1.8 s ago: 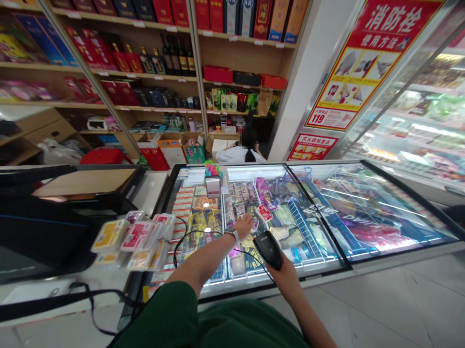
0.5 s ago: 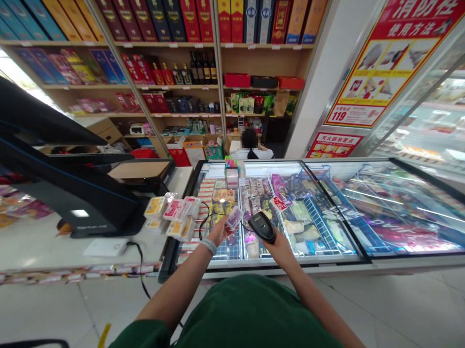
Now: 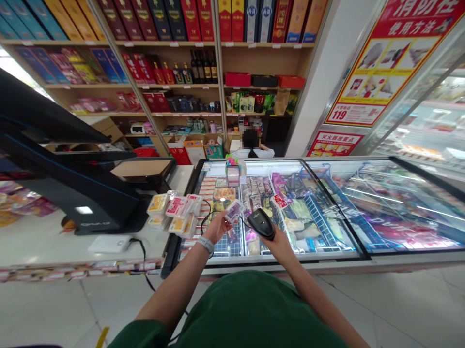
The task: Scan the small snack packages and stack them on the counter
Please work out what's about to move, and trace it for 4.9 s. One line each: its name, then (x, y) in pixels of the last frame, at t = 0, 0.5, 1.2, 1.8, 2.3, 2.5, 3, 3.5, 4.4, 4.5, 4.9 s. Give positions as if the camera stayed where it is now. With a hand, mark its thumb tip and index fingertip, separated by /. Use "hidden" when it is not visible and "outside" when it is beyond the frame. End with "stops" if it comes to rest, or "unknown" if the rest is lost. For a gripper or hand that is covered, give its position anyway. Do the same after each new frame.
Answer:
black handheld barcode scanner: (262, 223) (259, 224) (252, 221) (253, 218) (253, 218) (253, 218) (251, 219) (253, 218) (250, 219) stops
clear snack box with purple label: (233, 211) (230, 203) (228, 197) (230, 195) (231, 196) (230, 195) (230, 196) (230, 195) (192, 190) (184, 192) (151, 199)
left hand: (228, 212)/(233, 212) (233, 214)/(232, 206) (229, 206)/(229, 199) (231, 204)/(231, 196) (231, 204)/(231, 196) (231, 204)/(231, 195) (230, 204)/(230, 196) (230, 204)/(230, 197) (197, 200)/(195, 195) unknown
right hand: (261, 236)/(262, 227) (259, 236)/(259, 227) (254, 233)/(253, 222) (256, 230)/(253, 219) (255, 230)/(254, 221) (255, 230)/(253, 221) (254, 231)/(252, 221) (255, 229)/(253, 220) (252, 230)/(251, 220) stops

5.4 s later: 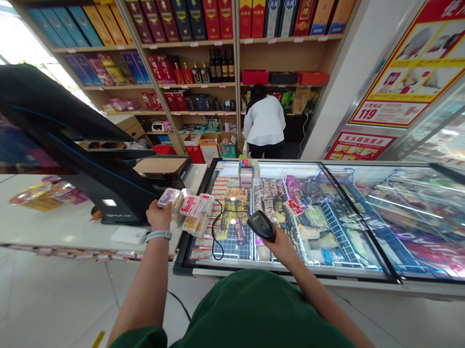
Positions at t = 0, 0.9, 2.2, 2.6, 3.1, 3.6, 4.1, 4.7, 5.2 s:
black handheld barcode scanner: (262, 226) (262, 225) (269, 225) (272, 226) (280, 227) (288, 229) (299, 233) stops
left hand: (171, 203)/(163, 202) (177, 200)/(158, 196) (229, 199)/(224, 188) (238, 202)/(235, 190) (251, 205)/(250, 192) (271, 212)/(274, 200) (287, 216)/(291, 203) (298, 214)/(303, 201) (286, 221)/(296, 208)
right hand: (264, 238)/(262, 228) (264, 237)/(262, 227) (270, 238)/(269, 227) (273, 239)/(272, 228) (281, 239)/(280, 229) (288, 241)/(289, 232) (297, 244)/(298, 235) stops

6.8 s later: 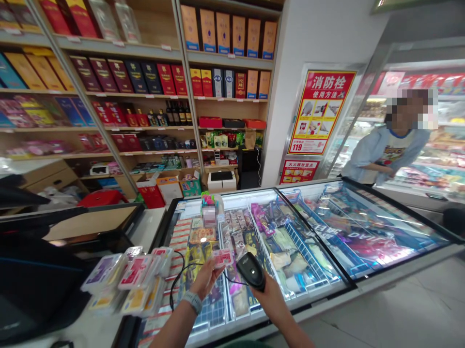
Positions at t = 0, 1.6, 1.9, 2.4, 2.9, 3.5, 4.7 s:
black handheld barcode scanner: (251, 271) (241, 270) (237, 268) (230, 266) (230, 267) (229, 270) (228, 271)
clear snack box with red label: (222, 258) (204, 246) (198, 244) (193, 244) (192, 245) (191, 245) (183, 247)
left hand: (217, 258)/(219, 258) (199, 256)/(195, 243) (194, 254)/(190, 241) (188, 255)/(183, 242) (188, 255)/(183, 243) (186, 256)/(182, 243) (180, 259)/(175, 246)
right hand: (253, 287)/(251, 272) (242, 285)/(242, 272) (238, 284)/(237, 271) (232, 282)/(231, 268) (232, 283)/(230, 269) (231, 285)/(228, 270) (230, 288)/(229, 272)

